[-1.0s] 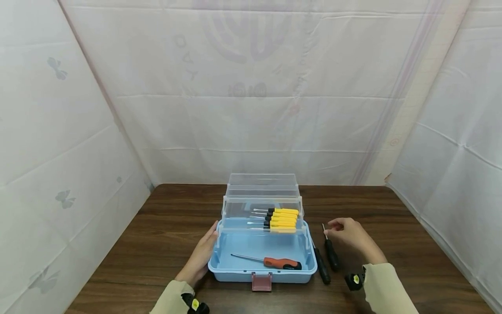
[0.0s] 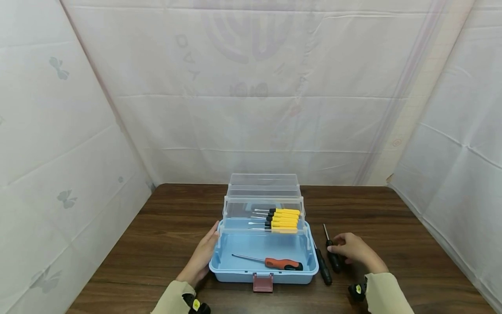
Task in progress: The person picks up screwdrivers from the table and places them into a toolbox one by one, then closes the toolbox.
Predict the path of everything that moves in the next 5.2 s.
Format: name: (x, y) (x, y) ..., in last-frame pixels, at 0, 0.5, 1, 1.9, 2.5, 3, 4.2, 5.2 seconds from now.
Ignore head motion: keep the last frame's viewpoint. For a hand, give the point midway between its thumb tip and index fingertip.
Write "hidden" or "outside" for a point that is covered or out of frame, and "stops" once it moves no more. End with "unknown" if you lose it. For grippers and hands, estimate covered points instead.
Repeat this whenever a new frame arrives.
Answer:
black-handled screwdriver: (330, 248) (330, 247) (330, 247) (330, 245) (330, 240) (330, 233) (326, 215) (316, 198)
right hand: (327, 246) (327, 248) (326, 250) (327, 251) (328, 246) (328, 238) (324, 220) (313, 202)

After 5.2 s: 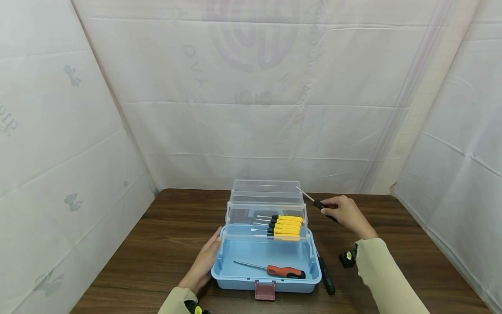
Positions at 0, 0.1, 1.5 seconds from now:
black-handled screwdriver: (319, 205) (317, 204) (294, 192)
right hand: (316, 208) (314, 207) (290, 194)

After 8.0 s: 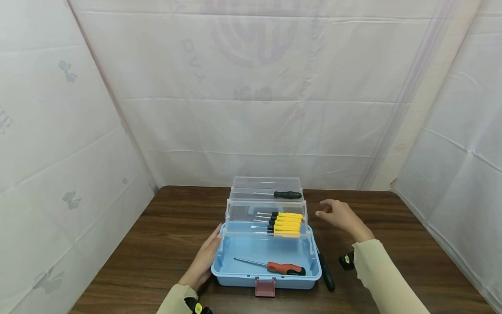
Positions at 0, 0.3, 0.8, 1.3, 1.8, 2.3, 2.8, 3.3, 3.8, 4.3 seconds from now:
right hand: (313, 210) (316, 223) (317, 240) (317, 254) (317, 263) stops

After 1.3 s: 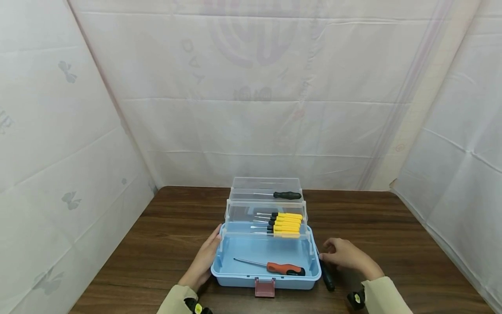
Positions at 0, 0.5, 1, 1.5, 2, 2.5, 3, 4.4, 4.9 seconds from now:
black-handled screwdriver: (322, 263) (322, 261) (322, 261) (322, 261) (323, 261) (323, 260) (323, 258) (330, 239) (328, 226)
right hand: (316, 254) (317, 263) (317, 266) (318, 266) (318, 265) (318, 265) (320, 263) (326, 242) (325, 231)

